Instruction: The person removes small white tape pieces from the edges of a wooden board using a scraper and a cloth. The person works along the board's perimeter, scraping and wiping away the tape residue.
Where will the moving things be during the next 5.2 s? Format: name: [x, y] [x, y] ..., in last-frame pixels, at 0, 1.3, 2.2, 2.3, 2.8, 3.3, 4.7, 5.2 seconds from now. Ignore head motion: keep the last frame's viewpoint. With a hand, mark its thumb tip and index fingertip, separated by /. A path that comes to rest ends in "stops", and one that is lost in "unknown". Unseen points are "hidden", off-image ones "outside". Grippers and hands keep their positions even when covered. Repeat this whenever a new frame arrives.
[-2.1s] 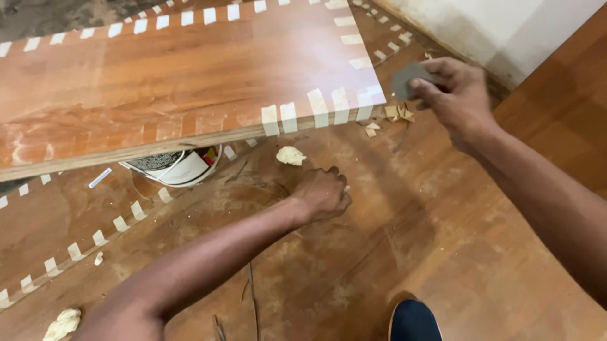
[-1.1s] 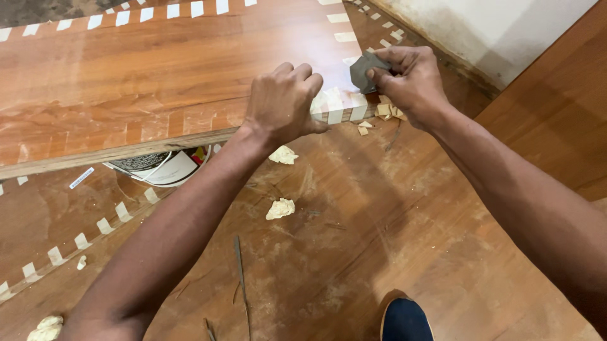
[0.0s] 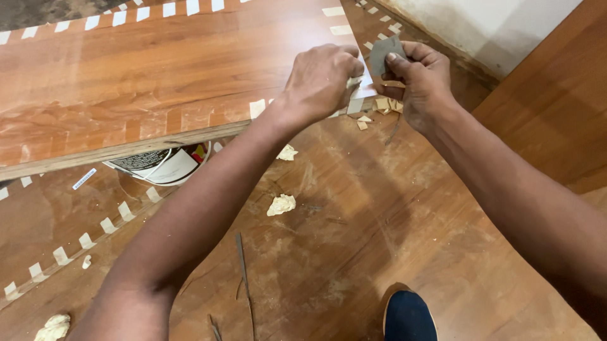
grey scraper blade: [385, 55] [364, 67] [340, 63] [339, 67] [333, 62] hidden [321, 76] [329, 75]
crumpled wad of white tape: [353, 83] [329, 176] [310, 118] [309, 114] [298, 81] hidden [275, 86] [272, 87]
left hand: [354, 76]/[349, 78] [332, 168]/[325, 167] [302, 123]/[295, 97] [302, 116]/[299, 93] [296, 119]/[295, 86] [286, 120]/[282, 95] [278, 120]/[272, 97] [266, 117]/[266, 96]
right hand: [389, 52]/[384, 52] [366, 66]/[362, 59] [345, 64]/[341, 61] [342, 62]/[342, 61] [336, 59]/[336, 64] [327, 67]/[331, 73] [332, 73]/[324, 71] [334, 70]/[328, 72]

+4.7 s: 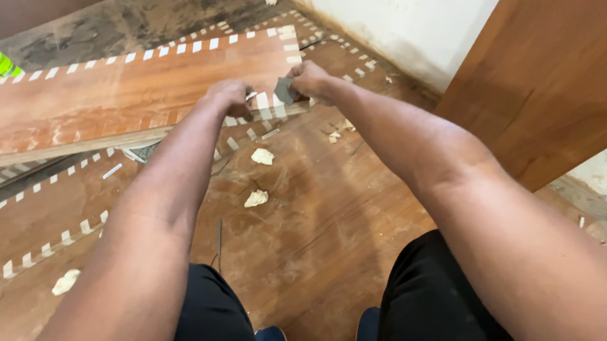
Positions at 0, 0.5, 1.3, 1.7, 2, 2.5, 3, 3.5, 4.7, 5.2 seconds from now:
grey scraper blade: [285, 90] [290, 89] [299, 92] [302, 93] [301, 92] [298, 90] [296, 88] [295, 86] [272, 76] [273, 78]
left hand: [250, 121]/[249, 104] [242, 118]/[244, 103] [234, 118]/[241, 107] [235, 116]/[242, 107] [233, 117]/[241, 109] [234, 114]/[245, 105] [252, 118]/[252, 99] [254, 122]/[252, 107] [267, 114]/[251, 86] [266, 115]/[249, 84]
right hand: [292, 88]/[287, 87] [294, 86]/[290, 88] [306, 88]/[299, 88] [307, 90]/[301, 90] [306, 90]/[301, 91] [304, 88]/[299, 89] [302, 84]/[296, 84] [300, 81]/[295, 81] [272, 81]/[270, 70] [274, 83]/[269, 73]

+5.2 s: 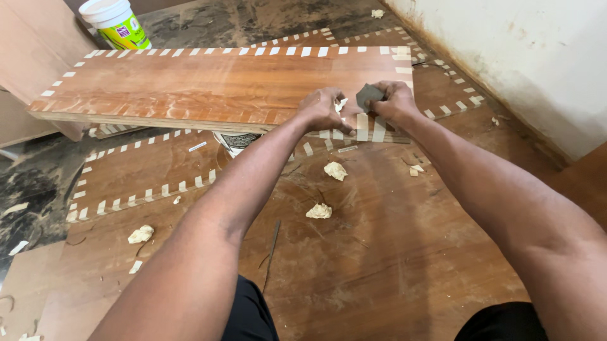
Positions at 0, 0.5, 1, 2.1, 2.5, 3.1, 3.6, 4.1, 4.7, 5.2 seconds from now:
grey scraper blade: [368, 97] [383, 85] [383, 91] [382, 96] [387, 95] [383, 94] [390, 91] [397, 87] [396, 89] [391, 91]
crumpled wad of white tape: [340, 105] [354, 105] [367, 105] [350, 153] [344, 169] [365, 123] [359, 101] [381, 117] [360, 149] [345, 174]
left hand: [353, 135]/[342, 99] [361, 116]/[357, 106] [362, 109]/[356, 106] [345, 160]/[347, 156] [337, 172]/[336, 167] [369, 133]/[358, 110] [366, 111]/[369, 100] [376, 111]/[375, 109] [360, 182]/[357, 180] [368, 155]/[360, 164]
right hand: [368, 102]/[365, 91] [379, 90]/[380, 86] [381, 96]/[379, 91] [383, 100]/[380, 95] [389, 100]/[385, 92] [386, 98]/[380, 92] [391, 95]/[389, 86] [400, 92]/[398, 82] [400, 94]/[396, 88] [395, 96]/[391, 90]

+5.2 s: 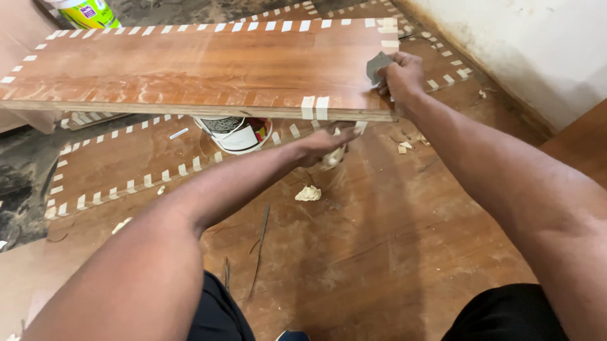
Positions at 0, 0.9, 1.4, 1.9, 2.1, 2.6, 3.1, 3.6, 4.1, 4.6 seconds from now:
grey scraper blade: [378, 67] [337, 74] [334, 76] [346, 63] [349, 55] [353, 56] [353, 61] [318, 75] [320, 80] [325, 73]
crumpled wad of white tape: [333, 156] [316, 104] [303, 91] [321, 92] [319, 94] [335, 112] [328, 147] [322, 176] [300, 115] [289, 92]
left hand: [356, 136]/[348, 146] [318, 106]/[312, 112] [319, 105]/[301, 95] [324, 98]/[327, 85] [322, 100]/[327, 98] [334, 115]/[322, 103] [319, 146]/[319, 138] [319, 184]/[318, 175] [306, 117]/[299, 111] [304, 99]/[287, 89]
right hand: [382, 72]/[378, 66] [337, 77]/[335, 75] [334, 82]/[331, 79] [344, 65]/[346, 64] [351, 57]/[353, 57] [354, 58]/[358, 56] [352, 62]/[356, 61] [322, 77]/[320, 77] [320, 82]/[319, 81] [324, 76]/[326, 79]

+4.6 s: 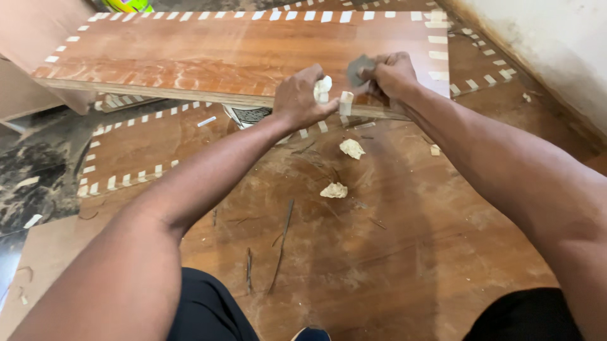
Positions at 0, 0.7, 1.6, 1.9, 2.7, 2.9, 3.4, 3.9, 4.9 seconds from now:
grey scraper blade: [360, 70] [378, 51] [373, 59] [370, 64] [391, 64] [427, 66] [443, 72] [463, 94] hidden
long laminated wooden board: [245, 58] [245, 58] [245, 58] [245, 58] [245, 58] [245, 58] [245, 58] [245, 58] [229, 60]
crumpled wad of white tape: [322, 88] [337, 86] [341, 174] [329, 159] [352, 179] [379, 180] [405, 51] [358, 66] [283, 89]
left hand: [337, 96]/[321, 84] [345, 90]/[348, 83] [343, 177]/[332, 170] [344, 137]/[350, 151] [353, 177]/[343, 172] [372, 183]/[351, 192] [407, 59]/[399, 58] [308, 61]/[313, 59] [290, 91]/[276, 81]
right hand: [359, 73]/[361, 76] [379, 52]/[381, 52] [377, 62]/[376, 64] [374, 63]/[372, 65] [405, 60]/[397, 47] [443, 48]/[425, 43] [459, 58]/[450, 59] [479, 81]/[467, 84] [409, 48]/[404, 51]

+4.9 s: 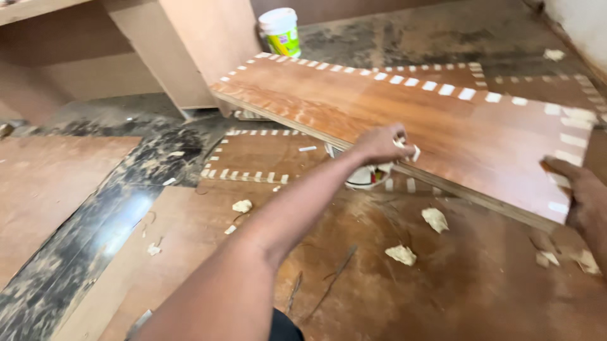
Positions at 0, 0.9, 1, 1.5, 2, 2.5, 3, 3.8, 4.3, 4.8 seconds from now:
grey scraper blade: hidden hidden hidden hidden hidden hidden [415, 190] [333, 222] stops
long laminated wooden board: [375, 118] [363, 150] [360, 139] [357, 134] [361, 137] [358, 137] [351, 165] stops
crumpled wad of white tape: [406, 148] [316, 161] [310, 149] [311, 146] [304, 138] [310, 139] [305, 127] [309, 174] [305, 186] [301, 218]
left hand: [412, 152]/[402, 139] [317, 156]/[309, 151] [312, 149]/[304, 156] [308, 145]/[303, 153] [304, 137]/[299, 142] [309, 137]/[303, 142] [305, 133]/[305, 127] [314, 177]/[320, 172] [305, 191]/[302, 195] [306, 228]/[309, 221]
right hand: [568, 148]/[560, 149] [381, 263]/[365, 269] [365, 269]/[347, 280] [444, 182]/[462, 196] [421, 189]/[418, 206] [434, 188]/[425, 207] [412, 192]/[412, 184] [334, 229]/[332, 227] stops

